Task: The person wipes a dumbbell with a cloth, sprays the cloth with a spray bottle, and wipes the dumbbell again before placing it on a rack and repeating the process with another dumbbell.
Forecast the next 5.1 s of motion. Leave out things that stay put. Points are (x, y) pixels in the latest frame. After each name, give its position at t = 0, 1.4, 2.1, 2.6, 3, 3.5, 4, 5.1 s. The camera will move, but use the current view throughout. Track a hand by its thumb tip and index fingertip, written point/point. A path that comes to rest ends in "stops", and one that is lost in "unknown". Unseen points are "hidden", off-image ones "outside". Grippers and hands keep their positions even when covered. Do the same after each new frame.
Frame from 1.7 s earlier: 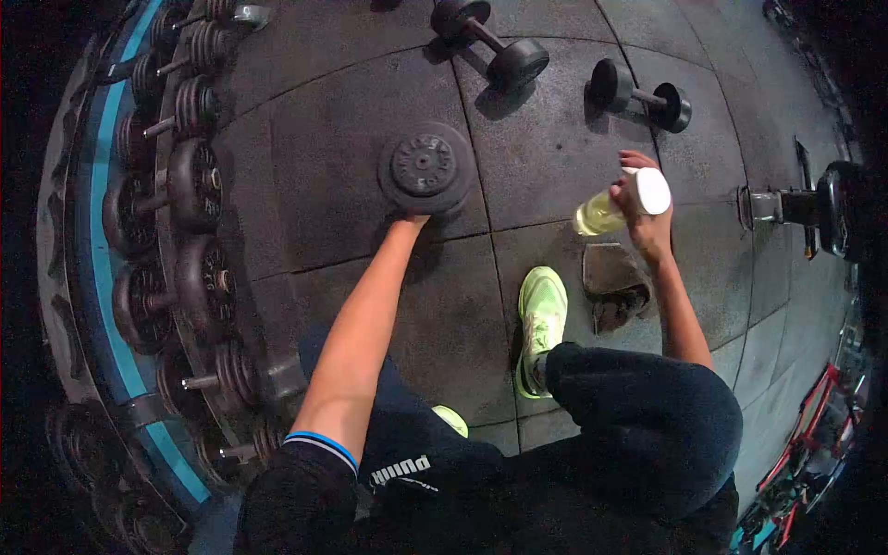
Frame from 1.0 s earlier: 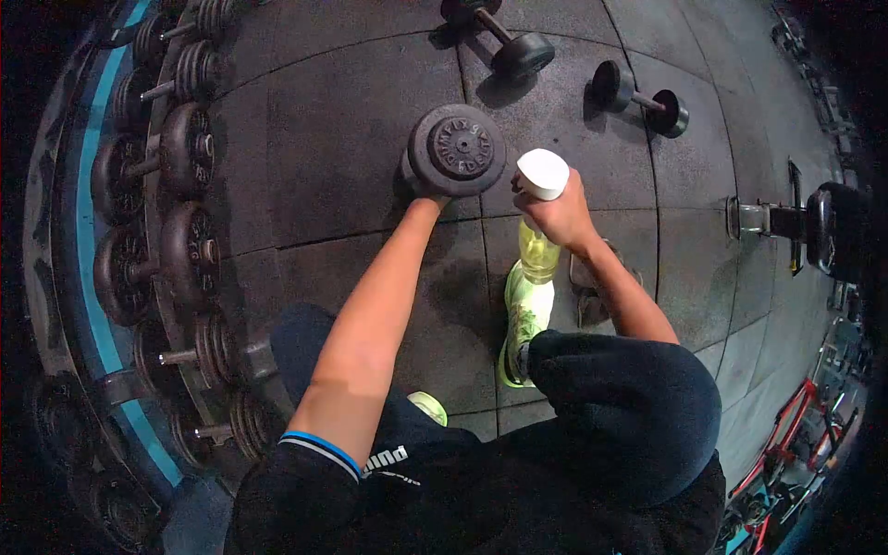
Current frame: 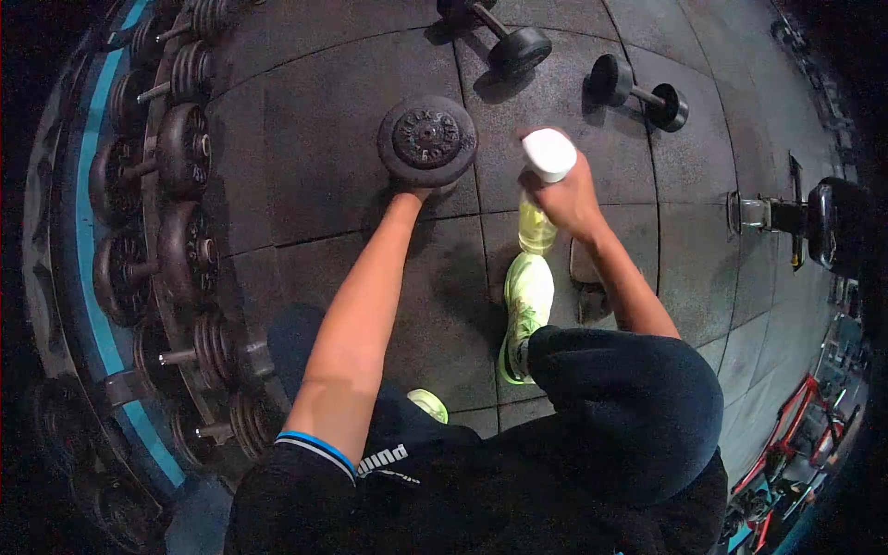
black round-plate dumbbell: (426, 146) (421, 144) (421, 144) (421, 144) (407, 161) (412, 161) (414, 164) (417, 177)
yellow spray bottle with white top: (542, 191) (612, 162) stops
dark olive cloth: (590, 286) (581, 244) (499, 231) (343, 167) (357, 184) (350, 183) (354, 186) (363, 180)
left hand: (443, 139)/(437, 145) (483, 270)/(474, 241) (491, 264)/(462, 253) (380, 132)/(358, 122) (393, 145)/(376, 135) (388, 145)/(396, 135) (387, 143)/(381, 130) (389, 147)/(373, 131)
right hand: (523, 170)/(530, 148) (598, 224)/(599, 220) (561, 207)/(557, 197) (422, 130)/(442, 59) (394, 184)/(418, 107) (381, 162)/(392, 100) (398, 138)/(432, 92) (413, 183)/(449, 142)

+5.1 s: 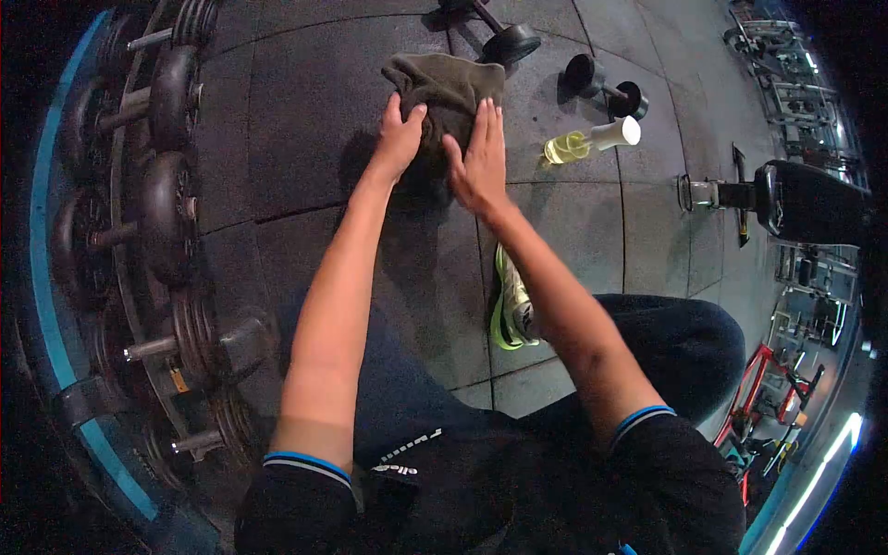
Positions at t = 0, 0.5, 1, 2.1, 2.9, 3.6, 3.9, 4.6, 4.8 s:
black round-plate dumbbell: (433, 139) (438, 135) (421, 136) (439, 125) (441, 128) (464, 131) (459, 130) (460, 123) (447, 120)
dark olive cloth: (441, 108) (448, 112) (439, 112) (456, 106) (447, 116) (468, 126) (458, 124) (475, 113) (463, 103)
left hand: (421, 103)/(394, 92) (421, 113)/(419, 96) (384, 79)/(410, 84) (408, 52)/(436, 64) (443, 75)/(425, 99) (440, 89)/(425, 93) (431, 92)/(445, 95) (427, 69)/(448, 75) (427, 82)/(418, 81)
right hand: (446, 136)/(483, 102) (417, 117)/(420, 85) (434, 159)/(429, 119) (438, 159)/(479, 111) (445, 122)/(495, 92) (505, 111)/(516, 95) (488, 99)/(495, 72) (444, 129)/(450, 81) (440, 146)/(423, 117)

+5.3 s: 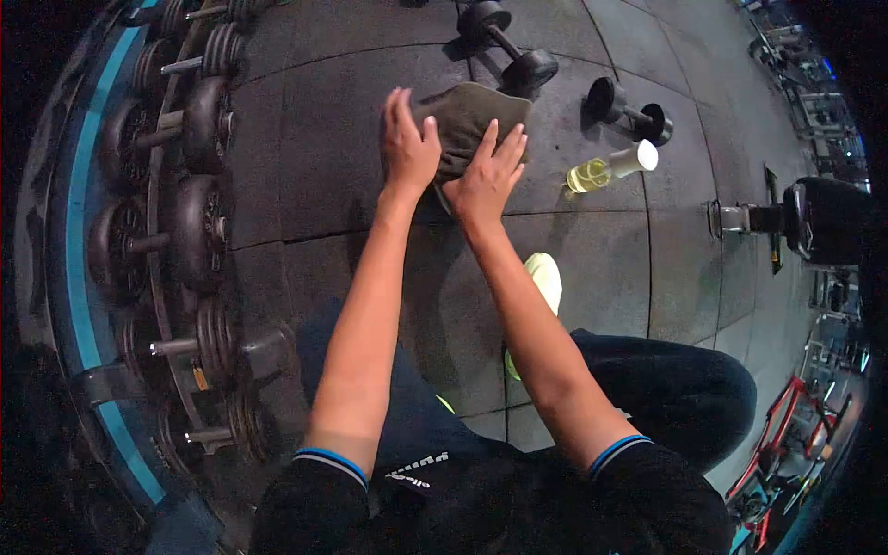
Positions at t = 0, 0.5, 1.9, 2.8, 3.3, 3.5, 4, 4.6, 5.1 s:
black round-plate dumbbell: (452, 150) (477, 160) (463, 147) (479, 141) (479, 141) (479, 141) (476, 139) (482, 149) (484, 148)
dark olive cloth: (462, 132) (484, 137) (477, 129) (514, 231) (528, 215) (538, 179) (469, 121) (488, 140) (488, 130)
left hand: (430, 114)/(407, 89) (485, 170)/(475, 125) (409, 160)/(402, 148) (513, 194)/(533, 214) (546, 262)/(554, 251) (504, 180)/(493, 155) (440, 117)/(446, 116) (458, 103)/(461, 98) (449, 102)/(454, 99)
right hand: (460, 178)/(500, 123) (483, 169)/(511, 116) (458, 181)/(438, 154) (549, 272)/(544, 255) (561, 224)/(556, 210) (567, 179)/(570, 154) (473, 153)/(491, 96) (494, 189)/(522, 128) (484, 178)/(501, 120)

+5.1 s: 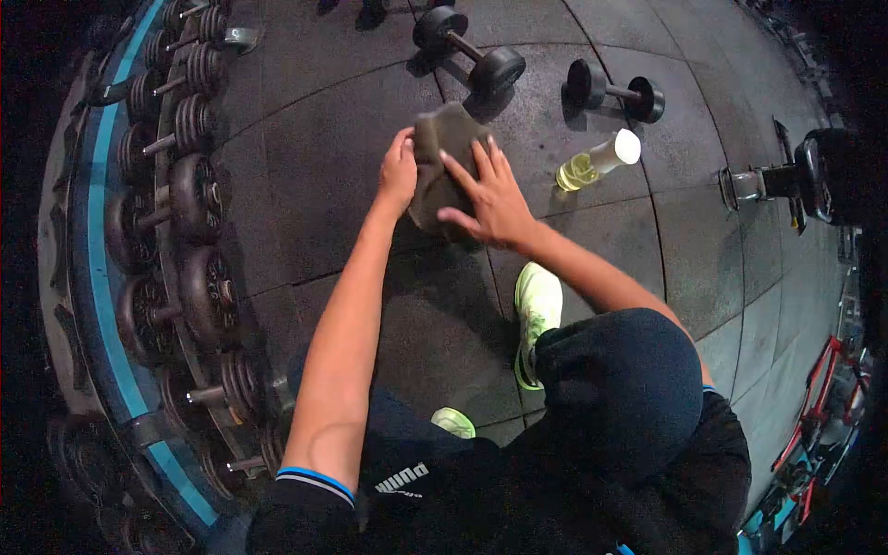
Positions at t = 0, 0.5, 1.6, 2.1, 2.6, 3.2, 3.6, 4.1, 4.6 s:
black round-plate dumbbell: (444, 178) (437, 168) (439, 180) (441, 179) (444, 164) (462, 162) (466, 161) (467, 154) (467, 164)
dark olive cloth: (444, 160) (426, 149) (447, 171) (452, 175) (474, 181) (464, 149) (473, 146) (480, 165) (475, 148)
left hand: (403, 136)/(411, 129) (402, 142)/(415, 139) (406, 139)/(419, 131) (397, 131)/(417, 133) (387, 130)/(414, 126) (431, 122)/(421, 125) (415, 127)/(434, 121) (402, 154)/(420, 142) (424, 164)/(424, 160)
right hand: (443, 214)/(448, 152) (423, 198)/(421, 136) (492, 230)/(473, 199) (451, 129)/(449, 120) (466, 185)/(492, 164) (473, 118)/(466, 122) (496, 139)/(498, 127) (488, 178)/(506, 164) (504, 150)/(511, 139)

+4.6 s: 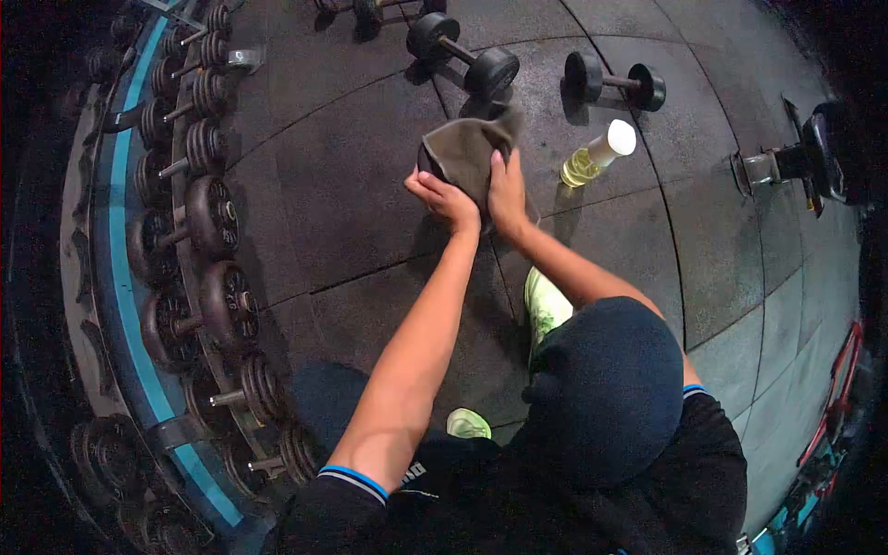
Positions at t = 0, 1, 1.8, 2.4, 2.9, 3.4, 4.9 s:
black round-plate dumbbell: (458, 169) (458, 170) (471, 142) (573, 272) hidden hidden hidden
dark olive cloth: (468, 153) (614, 254) hidden hidden (622, 233) stops
left hand: (418, 172)/(419, 168) (397, 278)/(402, 269) (334, 354)/(325, 343) outside unknown
right hand: (496, 153)/(504, 141) (622, 232)/(641, 215) (474, 157)/(478, 147) (580, 278)/(585, 269) (804, 421)/(798, 405) unknown

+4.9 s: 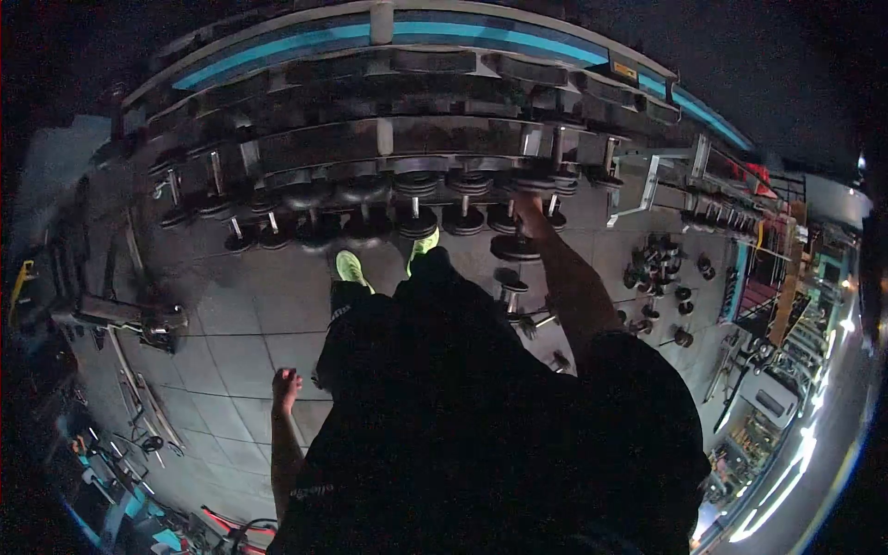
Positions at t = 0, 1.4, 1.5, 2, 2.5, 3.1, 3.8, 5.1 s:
black round-plate dumbbell: (526, 214) (497, 139) stops
left hand: (294, 369)/(294, 369) (324, 304)/(324, 300) (331, 253)/(333, 245) (282, 246)/(272, 250) (395, 288)/(392, 287) (405, 300)/(399, 298) (517, 316)/(514, 314) (595, 333)/(592, 330)
right hand: (513, 194)/(511, 199) (503, 180)/(514, 167) (513, 239)/(524, 231) (347, 420)/(343, 416) (341, 435)/(339, 433) (419, 431)/(418, 429) (480, 418)/(477, 415) (567, 356)/(564, 355)

